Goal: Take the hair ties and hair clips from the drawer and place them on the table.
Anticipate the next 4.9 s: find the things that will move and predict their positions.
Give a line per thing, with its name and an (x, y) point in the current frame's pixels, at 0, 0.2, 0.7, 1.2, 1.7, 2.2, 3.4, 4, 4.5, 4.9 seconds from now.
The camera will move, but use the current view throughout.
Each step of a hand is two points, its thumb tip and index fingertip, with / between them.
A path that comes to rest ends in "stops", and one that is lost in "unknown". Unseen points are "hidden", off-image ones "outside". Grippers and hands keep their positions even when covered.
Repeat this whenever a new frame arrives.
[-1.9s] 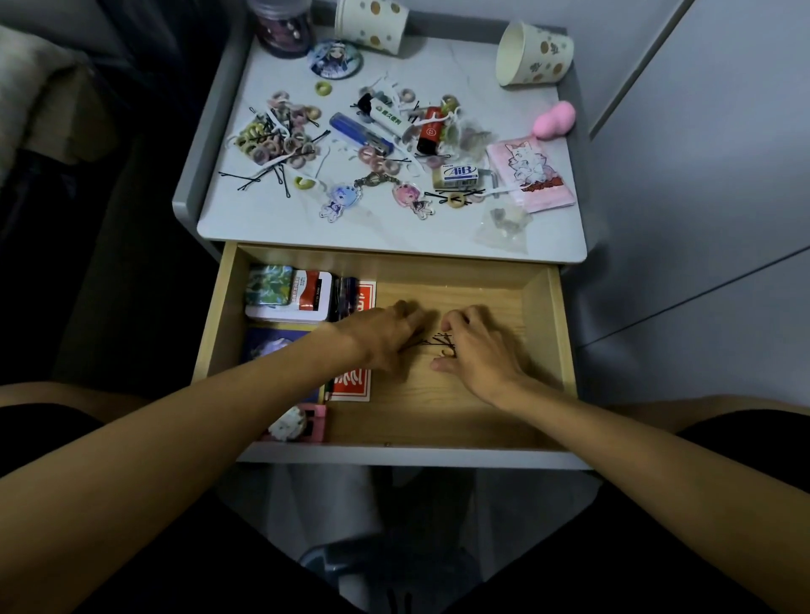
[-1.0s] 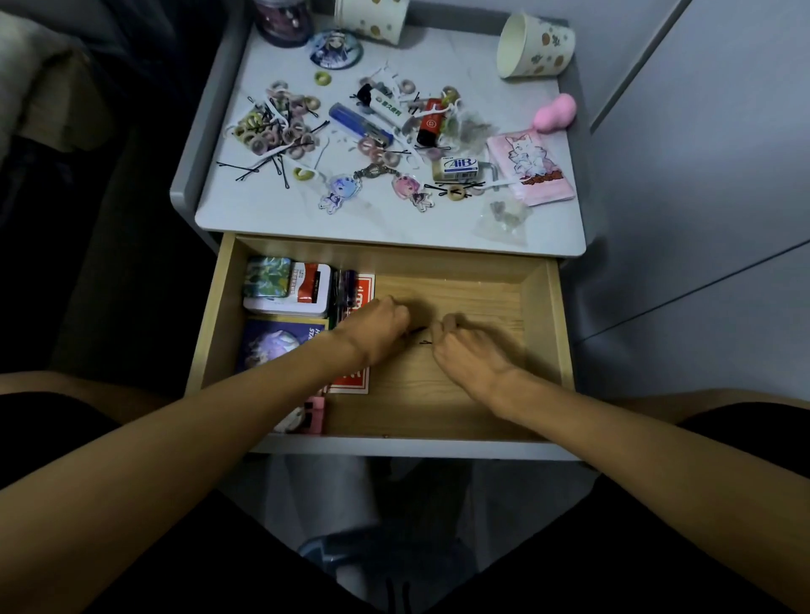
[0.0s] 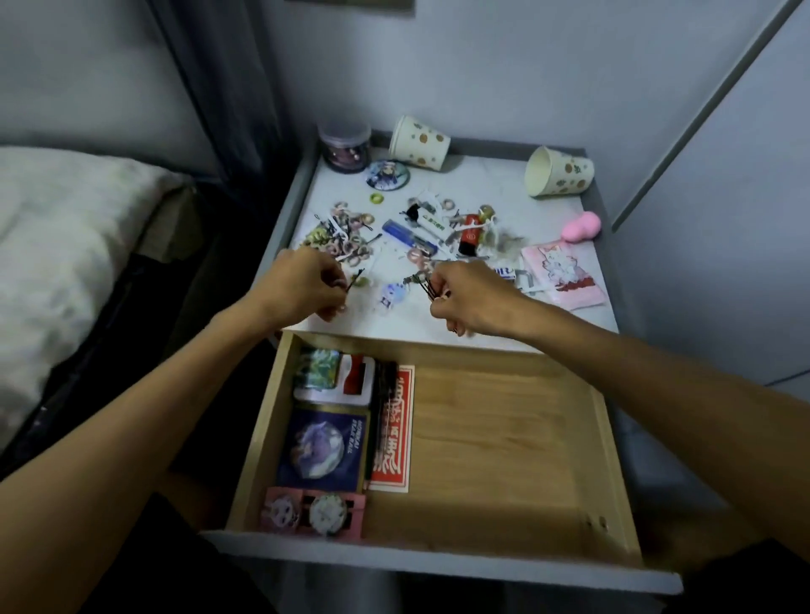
bunch of black hair pins and hair ties: (428, 286) (409, 265) (368, 242) hidden hidden hidden hidden hidden hidden hidden
small bunch of hair pins and hair ties: (348, 281) (332, 263) (319, 247) hidden hidden hidden hidden hidden hidden hidden
blue lighter: (409, 237) (409, 237) (409, 237) (409, 237) (423, 240) (424, 231) (414, 297) (404, 284) (423, 299) (445, 313)
red lighter: (470, 234) (470, 234) (470, 234) (470, 234) (465, 221) (466, 226) (438, 345) (416, 309) (428, 322) (427, 343)
white lighter: (430, 222) (430, 222) (425, 214) (419, 205) (448, 207) (480, 209) hidden (462, 338) (431, 355) (436, 370)
left hand: (340, 296)/(339, 295) (323, 280)/(318, 279) (315, 249)/(307, 243) (349, 238)/(349, 234) (405, 229)/(424, 217) (398, 220)/(415, 214) (445, 330)/(455, 332) (436, 301)/(434, 333) (448, 328)/(455, 334) (464, 347)/(470, 352)
right hand: (436, 306)/(438, 302) (416, 284)/(425, 288) (371, 235)/(380, 230) (425, 220)/(428, 204) (459, 229)/(477, 229) (462, 227)/(489, 229) (442, 303)/(448, 323) (453, 306)/(438, 303) (449, 315)/(438, 320) (429, 322)/(429, 321)

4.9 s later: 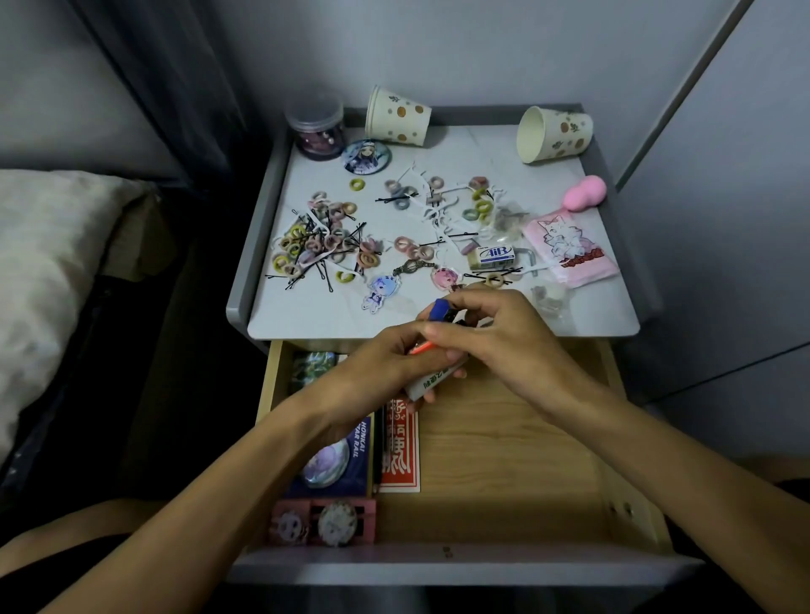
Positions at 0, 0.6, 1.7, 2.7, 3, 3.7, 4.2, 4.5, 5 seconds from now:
blue lighter: (439, 311) (502, 284) (427, 374) (404, 388) stops
red lighter: (423, 346) (411, 328) (358, 298) (297, 257) (329, 293) (426, 344) (423, 399) (427, 385) (421, 387)
white lighter: (434, 377) (434, 343) (371, 317) (319, 310) (343, 323) (399, 318) (332, 333) (330, 325) (347, 334)
left hand: (463, 349)/(470, 351) (440, 355)/(428, 346) (403, 335)/(384, 312) (295, 252)/(329, 282) (319, 261)/(354, 302) (402, 315)/(427, 338) (343, 311)/(353, 289) (333, 297)/(345, 297) (333, 301)/(348, 313)
right hand: (421, 324)/(422, 322) (522, 238)/(489, 248) (404, 368)/(412, 388) (402, 390)/(411, 398) (405, 384)/(424, 401) (440, 322)/(425, 323) (415, 396)/(412, 398) (423, 387)/(426, 388) (417, 390)/(423, 393)

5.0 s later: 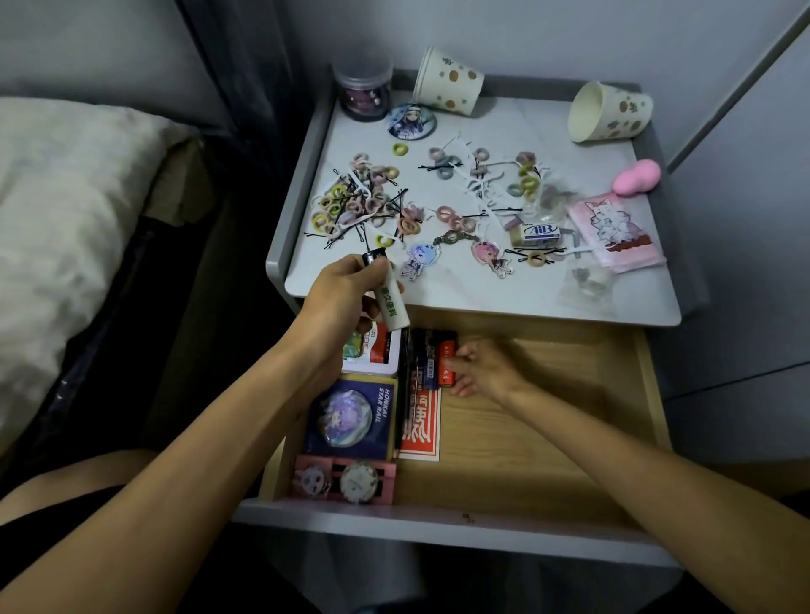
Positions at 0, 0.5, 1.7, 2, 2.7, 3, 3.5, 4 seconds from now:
white lighter: (389, 296) (430, 340) (462, 362) stops
eraser in blue and white sleeve: (537, 234) (537, 234) (537, 234) (537, 234) (532, 234) (538, 228) (548, 216) hidden
left hand: (378, 261)/(389, 276) (426, 309)/(424, 321) (361, 325)/(342, 320) (370, 319)/(347, 317) (419, 254)/(415, 242) (386, 236)/(363, 200) (383, 222)/(378, 197) (396, 233)/(397, 211)
right hand: (442, 363)/(449, 366) (459, 336)/(460, 362) (459, 352)/(468, 355) (466, 354)/(475, 357) (531, 239)/(515, 221) (522, 228)/(512, 214) (534, 229)/(538, 212) (516, 182)/(524, 167)

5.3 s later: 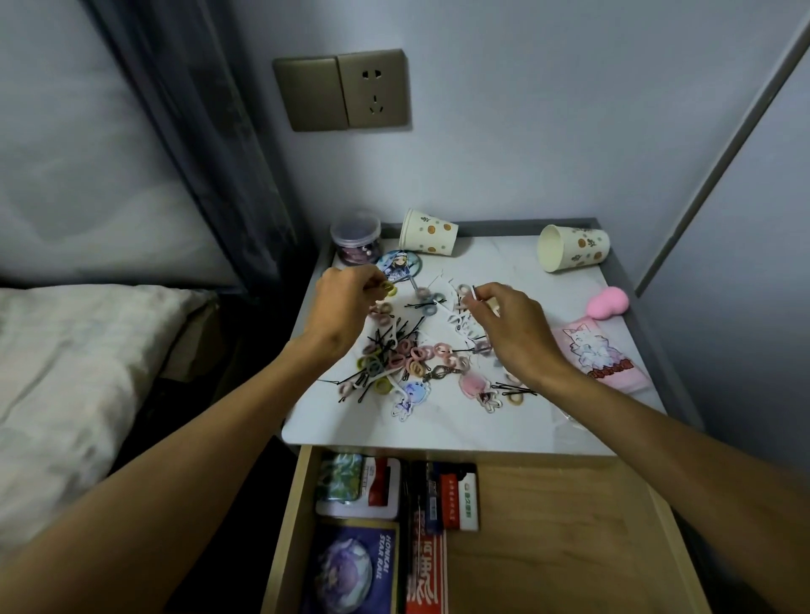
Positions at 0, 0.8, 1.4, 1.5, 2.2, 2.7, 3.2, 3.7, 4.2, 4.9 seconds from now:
eraser in blue and white sleeve: hidden hidden hidden (511, 457) (540, 468) (534, 499) (518, 516) hidden hidden hidden
silver hex key: (475, 297) (505, 312) (505, 452) (502, 498) (487, 510) (488, 504) (480, 513) (461, 513) (463, 545) (457, 548)
silver hex key: (408, 279) (420, 307) (430, 389) (432, 405) (451, 550) (459, 524) (445, 506) (453, 516) (457, 545) (452, 547)
left hand: (376, 291)/(383, 281) (415, 323)/(414, 318) (476, 428)/(475, 447) (473, 469)/(466, 481) (451, 524)/(457, 522) (450, 506)/(464, 493) (443, 489)/(446, 501) (443, 494)/(451, 507) (452, 519)/(450, 530) (444, 516)/(442, 526)
right hand: (468, 291)/(465, 296) (491, 287)/(490, 298) (474, 420)/(487, 444) (468, 457)/(478, 482) (493, 466)/(496, 472) (486, 502)/(486, 500) (466, 516)/(465, 498) (479, 505)/(478, 515) (476, 541)/(476, 547) (472, 559)/(473, 562)

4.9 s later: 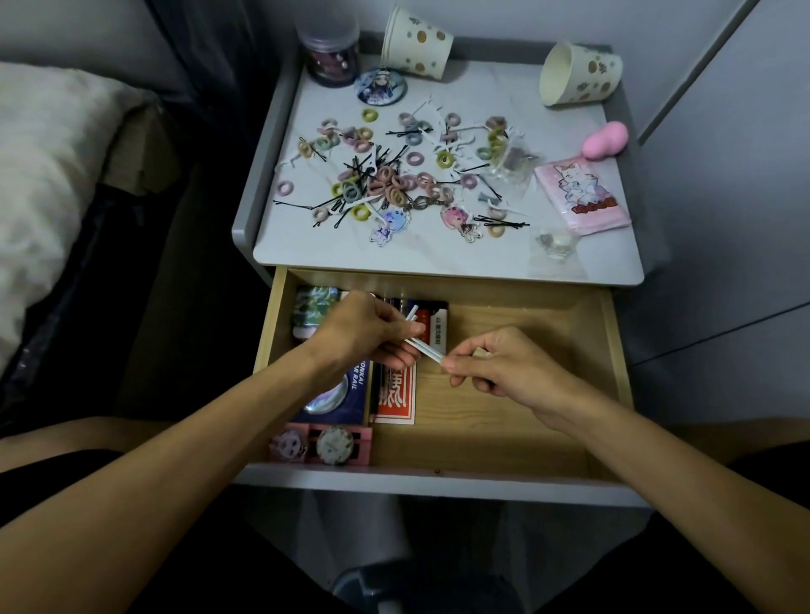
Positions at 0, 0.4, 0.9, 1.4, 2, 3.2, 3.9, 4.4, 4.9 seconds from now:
eraser in blue and white sleeve: hidden hidden hidden hidden (470, 350) (460, 323) stops
silver hex key: (429, 351) (484, 347) (453, 327) (451, 325) (449, 330) (449, 330) (449, 330) hidden hidden
silver hex key: (424, 351) (479, 346) (450, 328) (449, 328) (447, 333) (447, 333) (447, 333) hidden hidden
pink tissue pack: (582, 195) (582, 195) (582, 195) (582, 195) (582, 195) (582, 195) (582, 195) (571, 186) (657, 154)
left hand: (418, 328)/(416, 337) (381, 304)/(368, 298) (331, 308)/(306, 298) (331, 308)/(308, 298) (330, 309)/(305, 300) (327, 316)/(307, 296) (374, 291)/(353, 287) (509, 163)/(506, 160) (595, 142)/(581, 114)
right hand: (441, 361)/(441, 366) (482, 355)/(484, 356) (451, 340)/(451, 345) (457, 328)/(455, 339) (458, 330)/(458, 316) (454, 335)/(469, 315) (485, 310)/(479, 302) (561, 208)/(586, 176) (670, 143)/(694, 114)

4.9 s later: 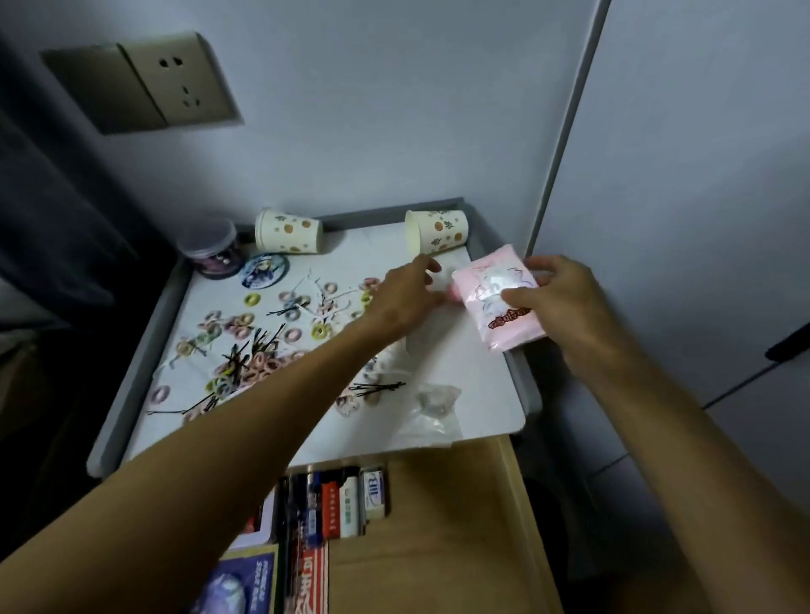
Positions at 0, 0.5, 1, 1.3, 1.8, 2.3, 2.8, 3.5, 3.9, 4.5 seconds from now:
pink tissue pack: (502, 297) (499, 307) (397, 393) (400, 370) (411, 365) (413, 364) (405, 364) (416, 382) (420, 409) (414, 378)
pink makeup sponge: (453, 291) (430, 257) (385, 339) (394, 335) (405, 334) (407, 332) (397, 333) (408, 351) (410, 378) (409, 346)
blue cartoon keychain charm: (287, 393) (287, 393) (287, 393) (287, 393) (287, 393) (284, 390) hidden hidden hidden (313, 351)
pink cartoon keychain charm: (346, 403) (346, 403) (346, 403) (346, 403) (346, 403) (346, 403) (346, 403) (329, 395) (322, 393) (311, 389)
left hand: (450, 292)/(437, 268) (427, 272)/(421, 251) (372, 358)/(377, 322) (316, 353)/(308, 317) (275, 393)/(251, 377) (277, 394)/(263, 389) (287, 391)/(262, 389) (336, 379)/(316, 389) (342, 373)/(322, 366) (321, 377)/(301, 353)
right hand: (502, 294)/(519, 262) (509, 299)/(512, 266) (361, 363)/(360, 342) (375, 322)/(370, 326) (385, 318)/(383, 326) (387, 318)/(384, 322) (378, 319)/(375, 322) (389, 337)/(386, 344) (387, 362)/(387, 373) (391, 334)/(384, 335)

